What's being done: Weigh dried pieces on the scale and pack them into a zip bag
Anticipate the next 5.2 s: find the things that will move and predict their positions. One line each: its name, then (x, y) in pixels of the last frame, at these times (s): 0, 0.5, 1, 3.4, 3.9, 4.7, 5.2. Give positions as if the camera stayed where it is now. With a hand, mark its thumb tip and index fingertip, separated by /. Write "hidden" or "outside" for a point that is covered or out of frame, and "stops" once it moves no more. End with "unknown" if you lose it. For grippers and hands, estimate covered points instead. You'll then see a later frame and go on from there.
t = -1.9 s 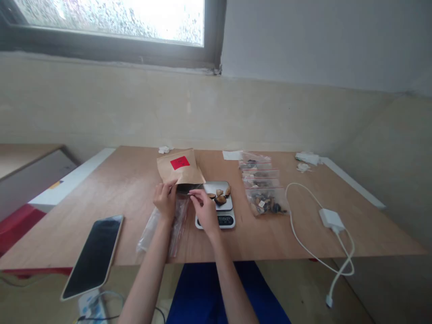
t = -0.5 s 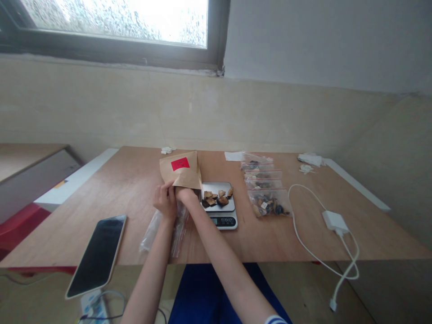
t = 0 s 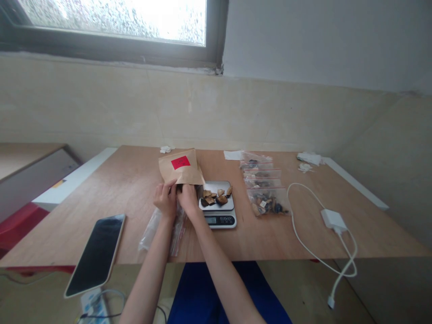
brown dried piece: hidden (186, 194) (204, 200) hidden hidden hidden hidden
brown dried piece: hidden hidden hidden hidden hidden (179, 191) (203, 199)
right hand: (178, 187)/(175, 183) (184, 197)/(180, 194) (204, 203)/(202, 198) unknown

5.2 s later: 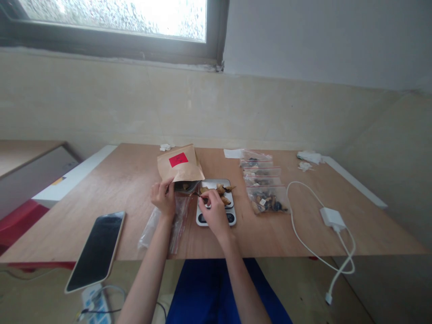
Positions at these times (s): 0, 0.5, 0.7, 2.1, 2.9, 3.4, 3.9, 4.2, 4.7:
brown dried piece: (203, 197) (220, 203) (216, 201) hidden hidden hidden hidden hidden hidden
right hand: (201, 198)/(199, 200) (221, 205)/(219, 206) (220, 205)/(218, 205) (167, 180)/(168, 177) (216, 191)/(215, 186) (233, 192)/(234, 188) (224, 191)/(218, 187) (186, 200)/(175, 190) (173, 185)/(166, 185)

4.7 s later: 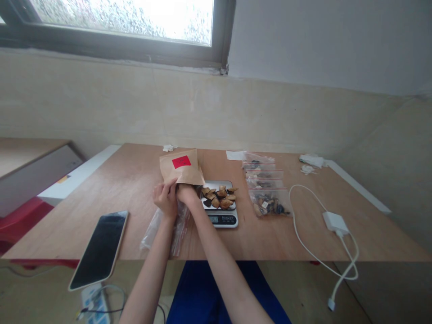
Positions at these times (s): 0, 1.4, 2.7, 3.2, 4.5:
clear zip bag with red seal: hidden (171, 216) (181, 205) (182, 201) (189, 204)
left hand: (175, 182)/(176, 180) (181, 234)/(184, 218) (185, 223)/(189, 209) (165, 192)/(170, 189) (176, 204)/(177, 199)
right hand: (176, 186)/(169, 185) (191, 213)/(185, 199) (188, 209)/(182, 204) (214, 202)/(209, 196) (226, 202)/(226, 200)

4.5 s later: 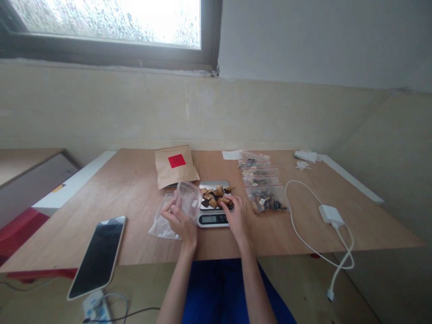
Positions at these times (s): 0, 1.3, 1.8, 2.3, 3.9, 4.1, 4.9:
clear zip bag with red seal: (186, 205) (183, 206) (186, 205) (189, 205) (190, 204) (191, 206) (195, 213)
bunch of brown dried pieces: (215, 197) (209, 198) (209, 198) (209, 178) (192, 206) (193, 207) (197, 212)
small clump of dried pieces: (229, 190) (229, 190) (229, 190) (229, 190) (221, 189) (220, 189) hidden
right hand: (223, 201)/(223, 199) (200, 200)/(200, 189) (198, 192)/(199, 191) (204, 170)/(204, 178) (219, 189)/(216, 185) (220, 188)/(218, 188) (188, 197)/(183, 190)

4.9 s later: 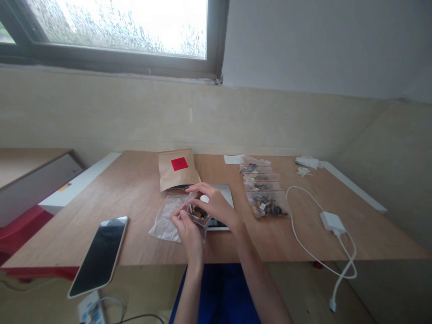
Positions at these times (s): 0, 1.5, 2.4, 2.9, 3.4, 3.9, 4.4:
clear zip bag with red seal: (196, 215) (220, 223) (223, 226) (222, 223) (220, 221) stops
bunch of brown dried pieces: (198, 214) (222, 228) (222, 231) (223, 228) (220, 224) stops
left hand: (182, 209)/(184, 208) (193, 211)/(197, 212) (192, 212)/(194, 218) (198, 213)/(201, 214) (198, 211)/(198, 214) (195, 212)/(196, 216) (203, 213)/(201, 212)
right hand: (190, 199)/(186, 192) (243, 206)/(236, 205) (250, 207)/(242, 212) (244, 207)/(239, 208) (244, 206)/(238, 208) (243, 207)/(239, 210) (242, 208)/(236, 211)

